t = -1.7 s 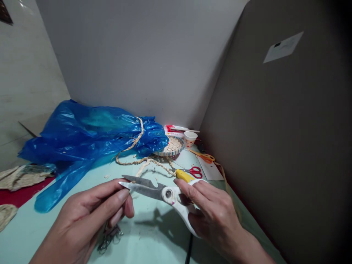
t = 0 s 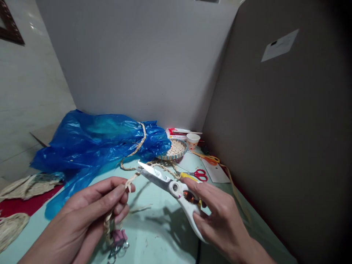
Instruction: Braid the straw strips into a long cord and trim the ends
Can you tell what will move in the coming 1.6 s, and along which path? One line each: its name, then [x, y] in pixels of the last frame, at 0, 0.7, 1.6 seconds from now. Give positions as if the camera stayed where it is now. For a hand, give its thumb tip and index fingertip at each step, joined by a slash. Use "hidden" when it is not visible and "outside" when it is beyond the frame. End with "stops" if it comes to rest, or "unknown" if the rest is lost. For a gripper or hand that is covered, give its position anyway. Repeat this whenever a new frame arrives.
white-handled scissors: [176, 189] [175, 196] [171, 203]
braided straw cord: [133, 178] [129, 175] [140, 181]
left hand: [133, 188]/[127, 180] [126, 187]/[128, 171] [139, 198]/[135, 186]
right hand: [201, 207]/[182, 182] [200, 206]/[181, 182] [197, 210]/[177, 189]

